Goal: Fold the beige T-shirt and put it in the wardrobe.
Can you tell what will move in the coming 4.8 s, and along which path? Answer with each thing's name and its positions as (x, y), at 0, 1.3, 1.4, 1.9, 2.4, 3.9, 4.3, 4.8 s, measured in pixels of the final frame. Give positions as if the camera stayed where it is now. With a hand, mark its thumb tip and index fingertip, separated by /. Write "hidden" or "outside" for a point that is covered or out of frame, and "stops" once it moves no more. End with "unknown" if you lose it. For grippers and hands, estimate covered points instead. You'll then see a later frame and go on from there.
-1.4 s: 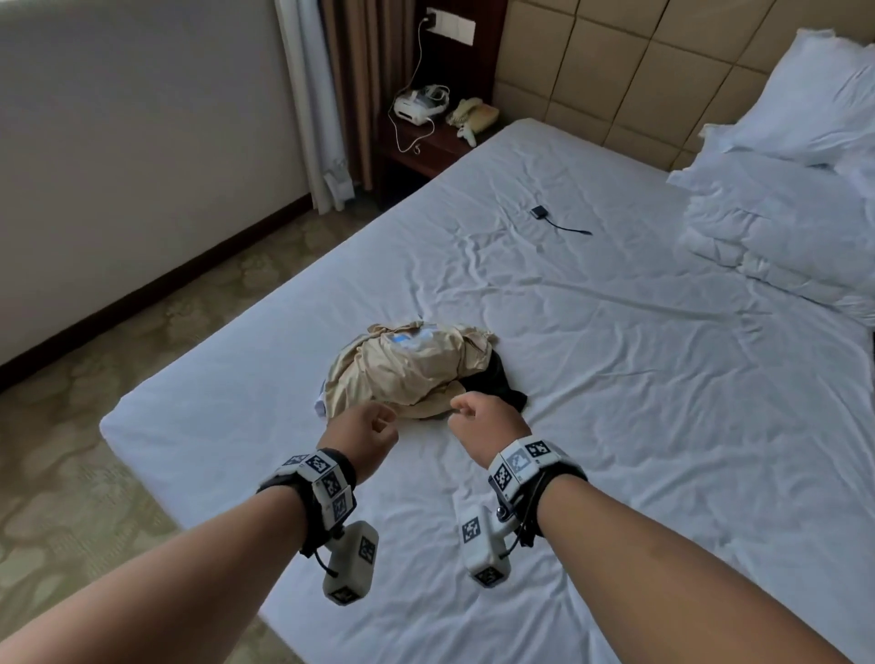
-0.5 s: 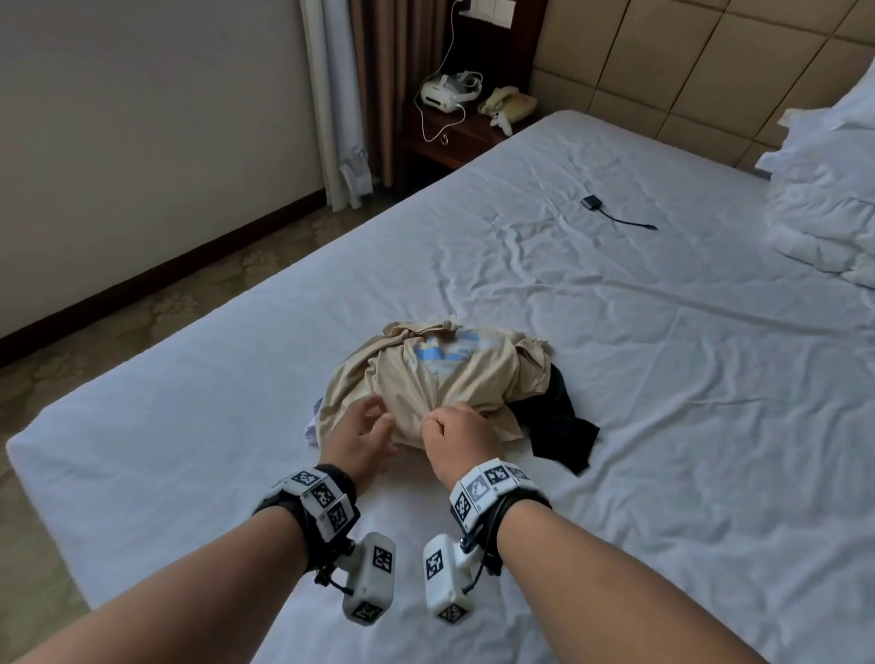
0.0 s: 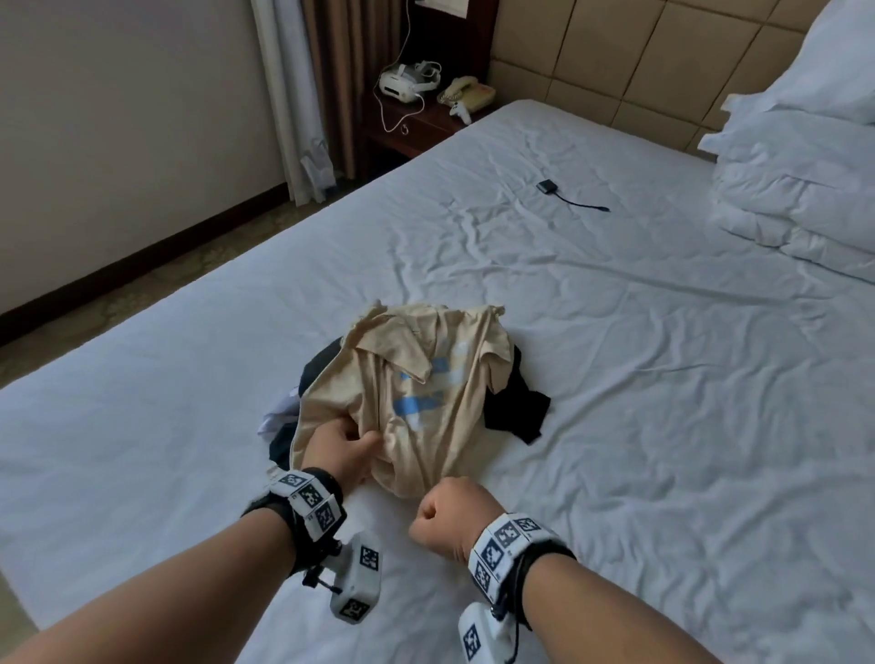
beige T-shirt with blue print: (410, 400) (494, 580) (482, 593) outside outside outside outside outside
left hand: (375, 434)/(371, 444) (518, 651)/(505, 540) (512, 658)/(510, 577) outside outside outside outside outside
right hand: (429, 525)/(440, 531) (592, 601)/(574, 605) (606, 616)/(571, 637) outside outside outside outside outside

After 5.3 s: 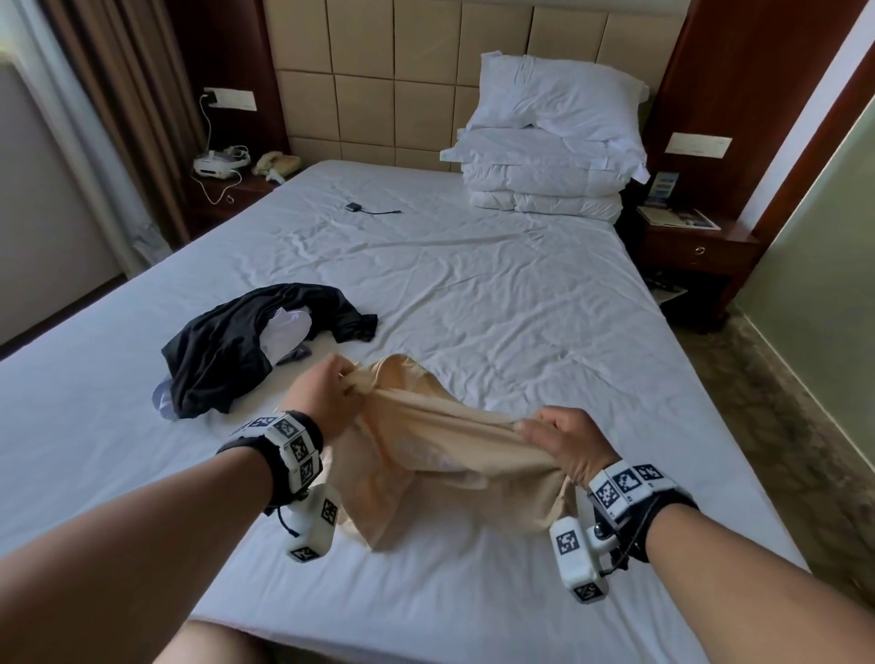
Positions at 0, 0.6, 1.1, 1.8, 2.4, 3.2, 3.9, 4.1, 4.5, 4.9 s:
beige T-shirt with blue print: (424, 449) (457, 403) (486, 375) (434, 399) (426, 422) (420, 412) (435, 428) (430, 435) (423, 437) (430, 449)
left hand: (356, 389)/(353, 378) (356, 294)/(350, 331) (387, 227)/(398, 258) (337, 290)/(346, 300) (347, 357)/(334, 365) (394, 504)/(380, 457) (359, 452)/(349, 483) (353, 474)/(346, 491) (318, 491)/(323, 485) (333, 502)/(333, 509)
right hand: (514, 424)/(542, 442) (638, 317)/(642, 354) (675, 260)/(671, 256) (511, 295)/(505, 281) (518, 373)/(524, 398) (473, 438)/(476, 453) (547, 396)/(528, 410) (508, 450)/(500, 465) (474, 523)/(481, 507) (527, 511)/(531, 530)

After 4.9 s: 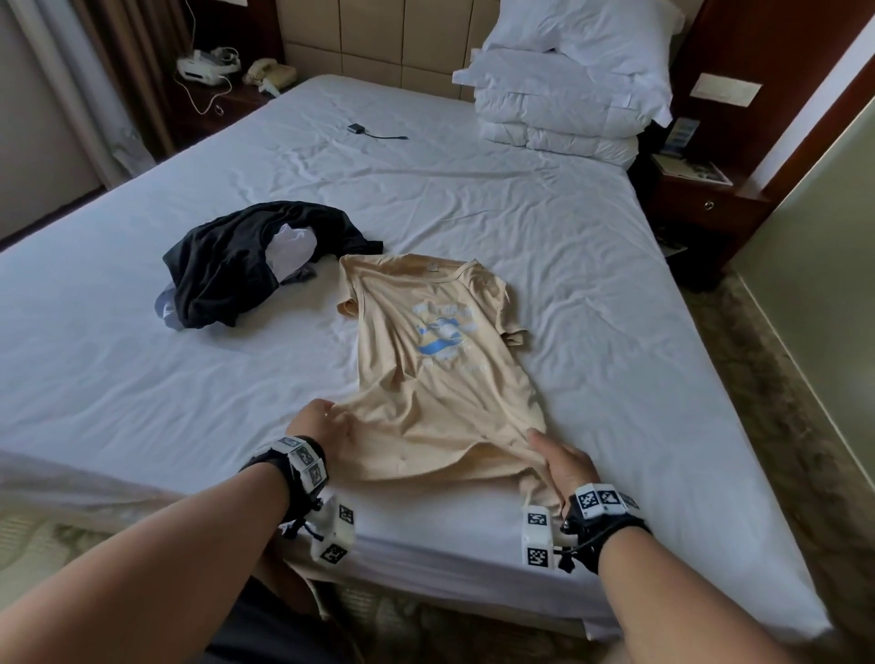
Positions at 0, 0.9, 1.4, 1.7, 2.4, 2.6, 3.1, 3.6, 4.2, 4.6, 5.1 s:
beige T-shirt with blue print: (437, 370) (441, 380) (441, 387) (444, 385) (430, 341) (429, 330) (439, 346) (434, 342) (451, 346) (445, 353) (443, 356)
left hand: (342, 413)/(342, 420) (339, 443)/(329, 426) (345, 424)/(327, 406) (375, 405)/(371, 387) (501, 335)/(499, 328) (492, 322)/(489, 316) (538, 325)/(527, 321) (534, 313)/(538, 317) (549, 328)/(557, 324) (553, 351)/(552, 336) (545, 344)/(539, 349)
right hand: (527, 429)/(529, 447) (546, 476)/(542, 465) (573, 484)/(575, 480) (549, 447)/(556, 437) (519, 328)/(514, 314) (501, 317)/(488, 315) (525, 299)/(533, 306) (533, 305)/(533, 306) (567, 314)/(566, 324) (577, 317)/(578, 324) (577, 329)/(578, 328)

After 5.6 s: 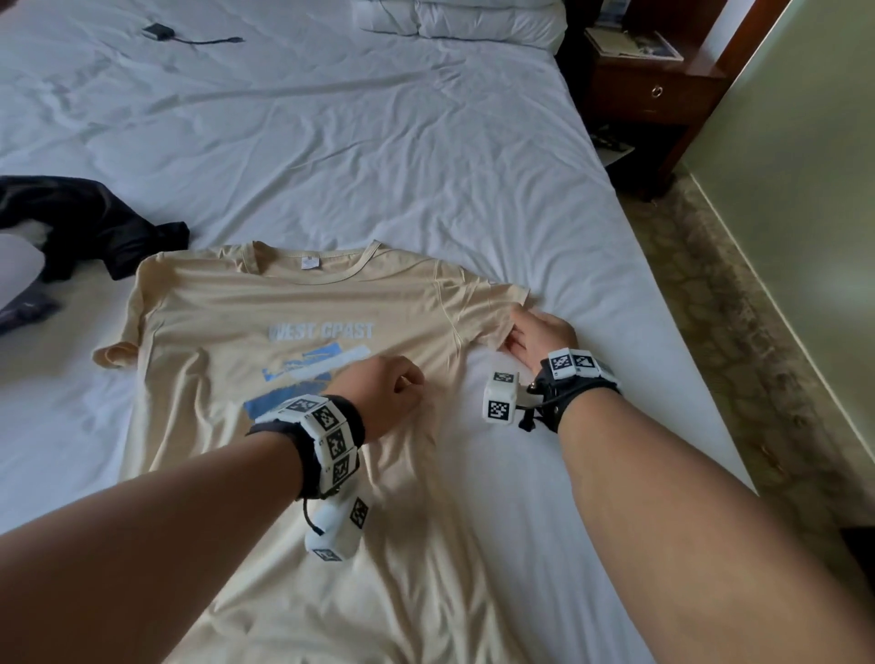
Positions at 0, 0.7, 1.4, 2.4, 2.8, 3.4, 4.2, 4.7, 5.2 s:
beige T-shirt with blue print: (301, 411) (287, 482) (278, 528) (242, 593) (251, 598) (219, 602) (282, 407) (248, 411) (236, 419)
left hand: (413, 386)/(421, 383) (355, 572)/(368, 500) (263, 645)/(289, 569) outside outside outside (121, 365)/(84, 350) (29, 288)/(57, 299) (32, 275)/(75, 311)
right hand: (500, 311)/(504, 326) (443, 572)/(465, 568) (477, 618)/(503, 619) outside/(465, 636) outside outside (165, 404)/(157, 404) (153, 306)/(142, 286) (117, 333)/(134, 288)

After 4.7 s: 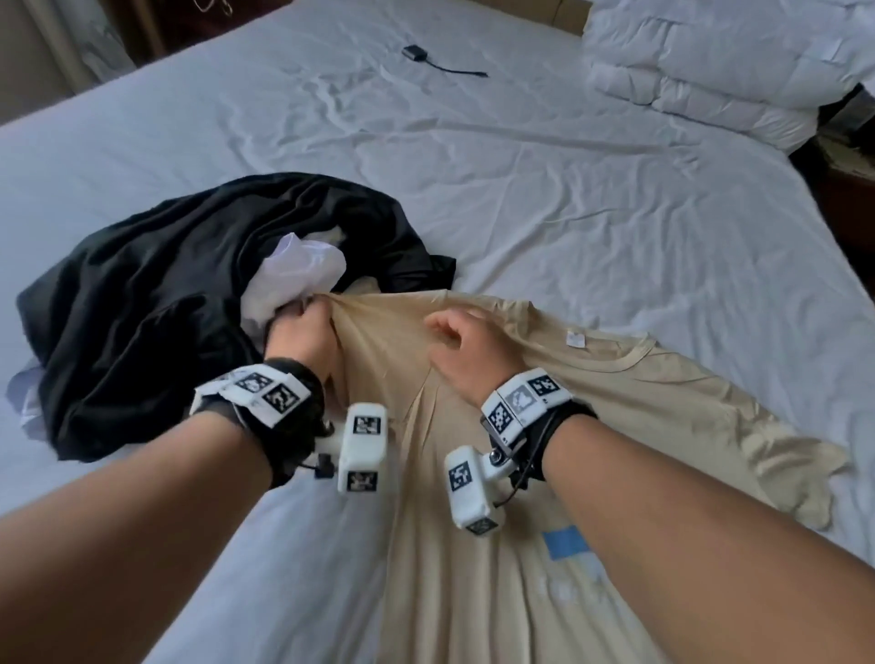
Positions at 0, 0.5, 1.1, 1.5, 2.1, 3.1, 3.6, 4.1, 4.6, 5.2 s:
beige T-shirt with blue print: (547, 527) (542, 534) (544, 530) (555, 533) (554, 542) (549, 529) (536, 537) (504, 525) (504, 525) (474, 492)
left hand: (324, 298)/(330, 310) (351, 294)/(355, 332) (324, 324)/(328, 342) (363, 402)/(357, 378) (362, 387)/(358, 365) (405, 403)/(391, 378) (435, 428)/(437, 426) (471, 440)/(470, 417) (651, 518)/(663, 515) (801, 531)/(800, 511)
right hand: (433, 350)/(421, 323) (393, 371)/(407, 321) (426, 392)/(408, 358) (406, 357)/(407, 307) (378, 316)/(387, 292) (426, 340)/(445, 282) (495, 336)/(497, 320) (548, 415)/(558, 383) (715, 483)/(706, 463) (795, 465)/(805, 443)

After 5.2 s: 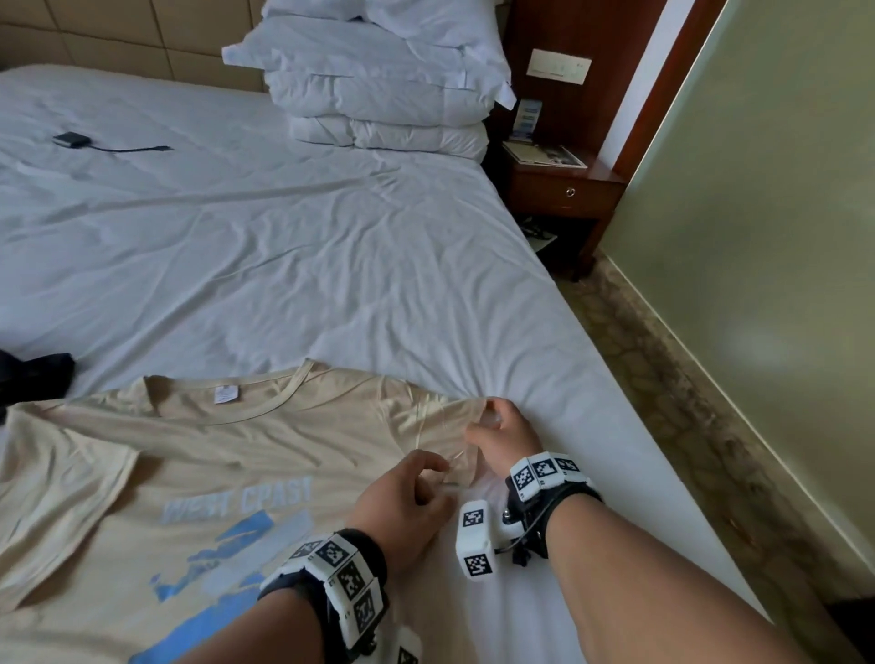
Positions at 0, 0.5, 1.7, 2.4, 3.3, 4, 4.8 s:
beige T-shirt with blue print: (246, 589) (233, 573) (222, 616) (221, 613) outside outside outside
left hand: (451, 494)/(449, 476) (464, 473)/(454, 473) (447, 453)/(433, 458) (326, 493)/(335, 499) outside outside outside
right hand: (466, 428)/(479, 402) (469, 396)/(469, 424) (431, 379)/(433, 363) (357, 452)/(336, 441) outside outside outside

